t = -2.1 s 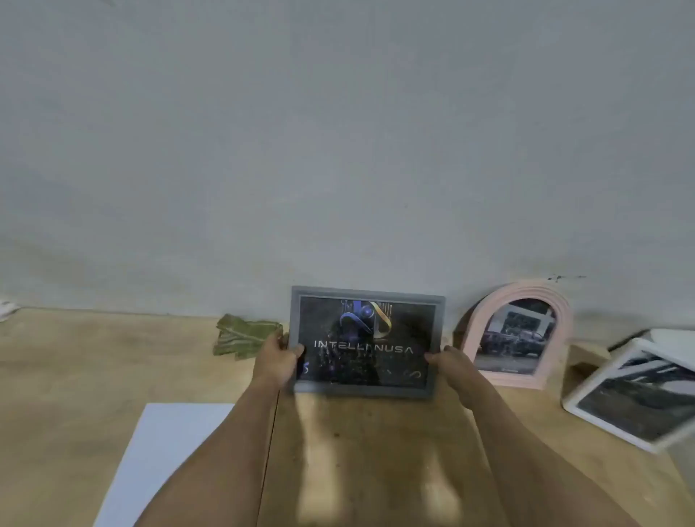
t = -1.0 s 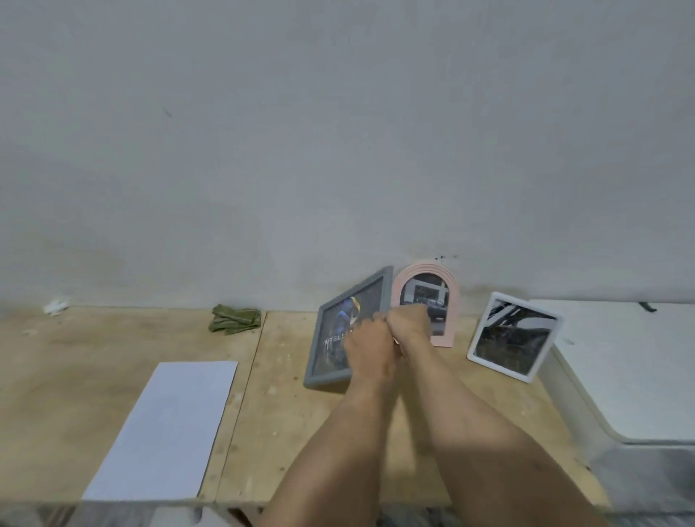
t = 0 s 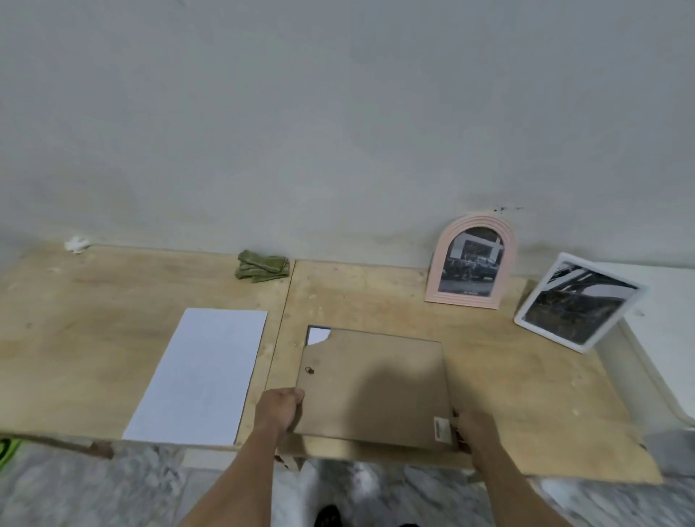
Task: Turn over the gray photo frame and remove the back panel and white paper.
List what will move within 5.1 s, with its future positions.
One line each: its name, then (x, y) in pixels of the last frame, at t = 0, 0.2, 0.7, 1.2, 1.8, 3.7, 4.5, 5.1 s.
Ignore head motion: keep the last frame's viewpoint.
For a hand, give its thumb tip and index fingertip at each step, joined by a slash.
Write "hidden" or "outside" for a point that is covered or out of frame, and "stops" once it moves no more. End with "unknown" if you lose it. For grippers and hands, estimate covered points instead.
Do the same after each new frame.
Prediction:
gray photo frame: (372, 387) (370, 404) stops
brown back panel: (374, 387) (369, 400) (371, 396) (372, 394) (375, 390) (551, 415) stops
white paper with dark print on front: hidden hidden hidden hidden hidden (381, 397) (376, 398) (318, 350)
left hand: (301, 393)/(303, 407) (300, 404)/(304, 410) (326, 360)/(314, 352) (330, 336)/(316, 350) (333, 334)/(324, 355) (325, 400)/(315, 395) (305, 388)/(309, 386) (249, 371)/(259, 369)
right hand: (451, 419)/(447, 431) (448, 433)/(436, 438) (409, 447)/(444, 414) (407, 445)/(442, 406) (428, 417)/(446, 400) (452, 410)/(452, 412) (458, 417)/(459, 418) (388, 359)/(389, 379)

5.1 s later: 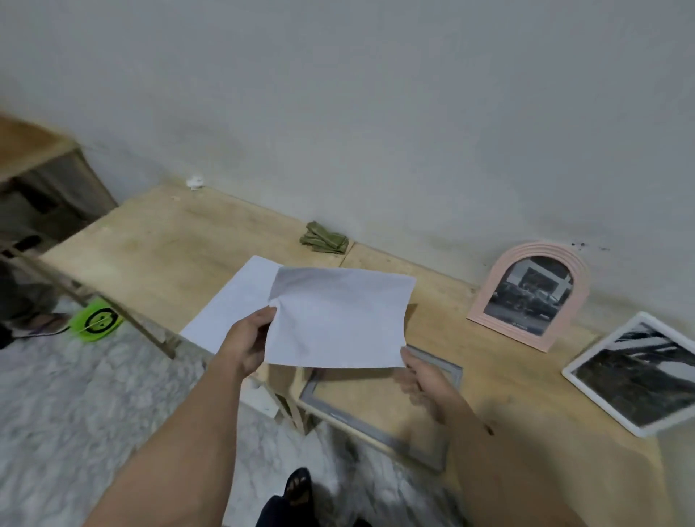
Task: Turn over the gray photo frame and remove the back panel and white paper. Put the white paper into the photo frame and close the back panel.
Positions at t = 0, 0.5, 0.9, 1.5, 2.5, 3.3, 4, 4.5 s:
white paper with dark print on front: (339, 317) (217, 273) (182, 268) stops
white paper with blue logo on front: (239, 306) (239, 306) (239, 306) (244, 305) (287, 294) (376, 389) (384, 382) (380, 382)
left hand: (276, 312)/(285, 314) (161, 315)/(162, 313) (136, 300)/(140, 302) (176, 320)/(173, 338) (224, 302)/(221, 305) (321, 354)/(322, 348) (326, 348)/(332, 344) (327, 343)/(332, 340)
right hand: (398, 348)/(394, 367) (277, 253)/(278, 249) (229, 238)/(232, 240) (267, 260)/(274, 255) (339, 280)/(344, 286) (436, 419)/(439, 425) (446, 396)/(447, 403) (444, 402)/(455, 409)

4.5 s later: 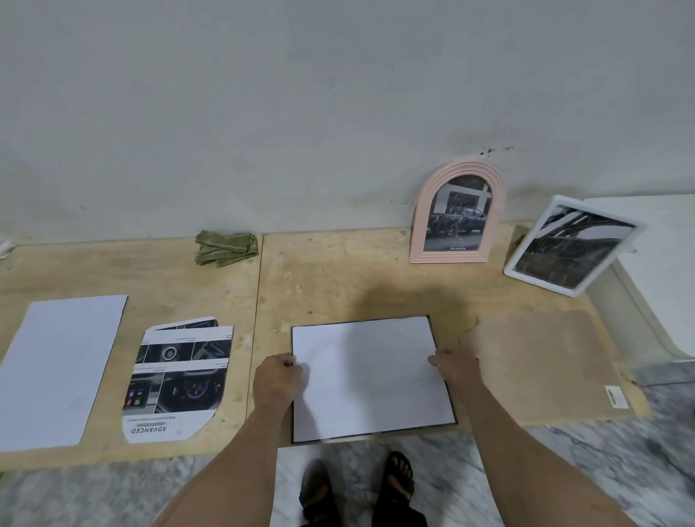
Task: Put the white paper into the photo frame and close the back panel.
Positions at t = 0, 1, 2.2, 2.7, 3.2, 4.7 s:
gray photo frame: (369, 379) (369, 379) (369, 379) (369, 370) (375, 368) (376, 319)
brown back panel: (551, 366) (549, 366) (371, 377) (371, 371) (376, 367) (379, 315)
white paper with blue logo on front: (369, 378) (383, 379) hidden hidden hidden hidden
left hand: (295, 368)/(298, 359) (491, 364)/(479, 370) (293, 399)/(294, 393) (299, 394)/(300, 387) (305, 398)/(307, 393) (313, 351)/(308, 348)
right hand: (435, 361)/(445, 360) (622, 392)/(629, 391) (455, 397)/(450, 392) (453, 388)/(443, 389) (451, 381)/(445, 379) (448, 317)/(446, 319)

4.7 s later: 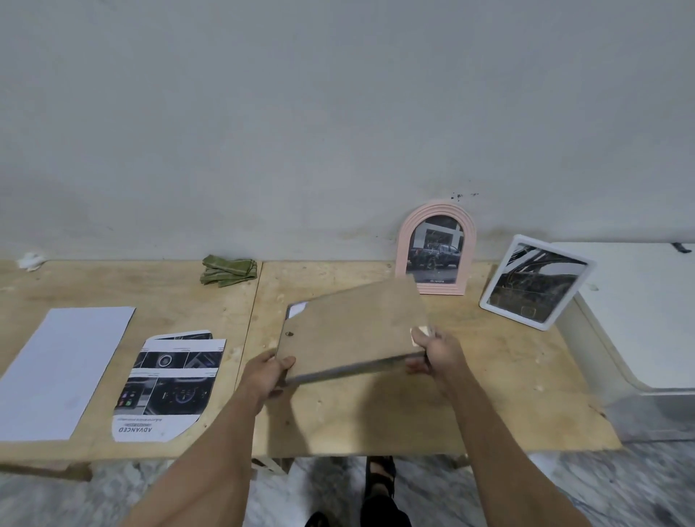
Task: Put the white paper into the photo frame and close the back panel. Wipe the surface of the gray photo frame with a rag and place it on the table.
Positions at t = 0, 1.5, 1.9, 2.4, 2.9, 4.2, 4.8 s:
gray photo frame: (353, 335) (348, 329) (341, 314) (277, 294) (149, 332) (207, 253) (285, 222)
white paper with blue logo on front: hidden (348, 328) (341, 312) (277, 291) (146, 328) (203, 250) (285, 219)
green rag: (228, 271) (228, 271) (228, 271) (228, 271) (225, 268) (233, 204) (317, 156)
left hand: (292, 358)/(289, 356) (285, 317)/(284, 324) (282, 307)/(283, 311) (213, 300)/(220, 311) (66, 349)/(74, 355) (129, 261)/(119, 275) (201, 224)/(192, 239)
right hand: (412, 330)/(412, 333) (423, 311)/(414, 333) (403, 304)/(397, 310) (325, 262)/(322, 269) (214, 262)/(225, 260) (245, 201)/(221, 189) (349, 166)/(315, 137)

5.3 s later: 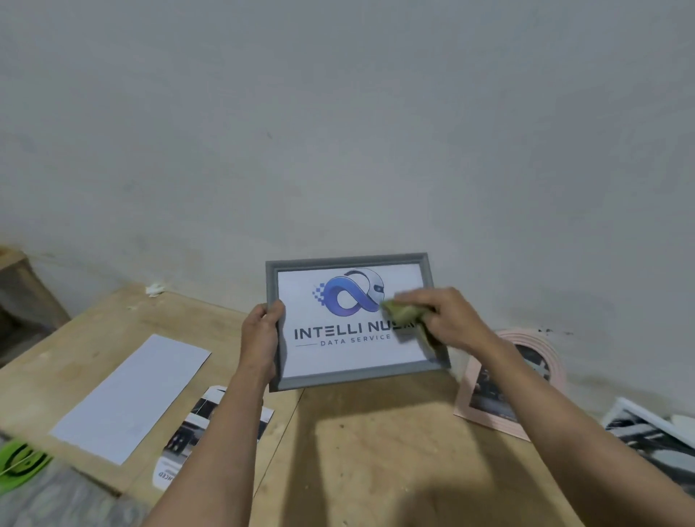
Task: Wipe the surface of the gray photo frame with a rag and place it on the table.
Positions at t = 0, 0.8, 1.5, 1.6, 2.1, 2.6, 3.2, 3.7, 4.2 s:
gray photo frame: (354, 321) (364, 298) (359, 298) (343, 303) (356, 286) (342, 303) (337, 299) (333, 288) (316, 299)
white paper with blue logo on front: (354, 321) (364, 298) (359, 298) (343, 303) (356, 286) (342, 303) (337, 299) (333, 288) (316, 299)
green rag: (404, 315) (370, 241) (330, 285) (321, 337) (282, 268) (283, 284) (276, 286) (376, 237) (393, 327)
left hand: (284, 304)/(279, 319) (287, 281)/(275, 298) (284, 283)/(272, 299) (271, 287)/(263, 302) (269, 275)/(272, 258) (268, 294)/(271, 288) (262, 284)/(265, 286) (260, 274)/(246, 289) (247, 286)/(245, 300)
right hand: (431, 311)/(398, 296) (399, 261)/(366, 232) (355, 297)/(321, 274) (345, 344)/(305, 328) (299, 278)/(266, 250) (308, 291)/(270, 265) (308, 298)/(273, 273) (384, 253)/(364, 229) (416, 343)/(389, 319)

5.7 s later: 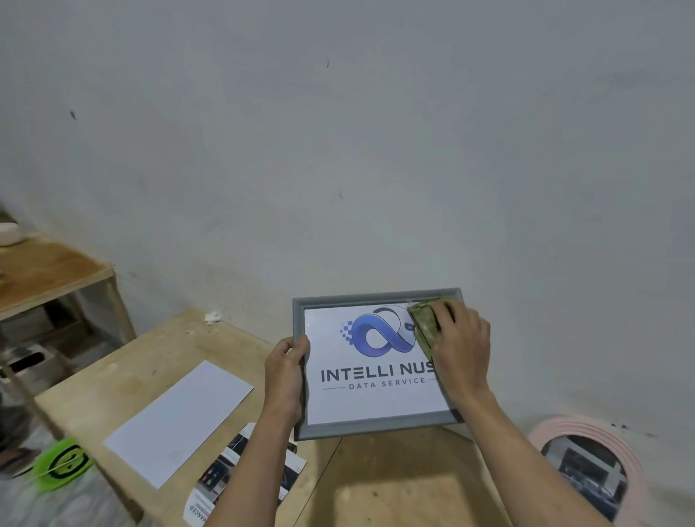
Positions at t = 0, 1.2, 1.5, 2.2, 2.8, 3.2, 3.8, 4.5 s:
gray photo frame: (382, 363) (365, 340) (325, 345) (347, 326) (284, 324) (263, 335) (234, 377) (240, 382)
white paper with blue logo on front: (380, 363) (365, 340) (325, 345) (347, 326) (284, 324) (263, 335) (234, 377) (240, 382)
green rag: (428, 324) (334, 405) (417, 376) (261, 331) (316, 279) (264, 390) (324, 372) (323, 374)
left hand: (310, 338)/(310, 351) (288, 311)/(291, 325) (254, 314)/(261, 327) (258, 286)/(272, 303) (215, 295)/(225, 300) (213, 308)/(218, 313) (182, 345)/(187, 358) (191, 354)/(199, 360)
right hand: (443, 326)/(436, 306) (376, 409)/(330, 393) (456, 371)/(419, 352) (286, 347)/(258, 313) (347, 293)/(325, 267) (277, 401)/(264, 376) (338, 378)/(331, 369) (326, 373)/(330, 363)

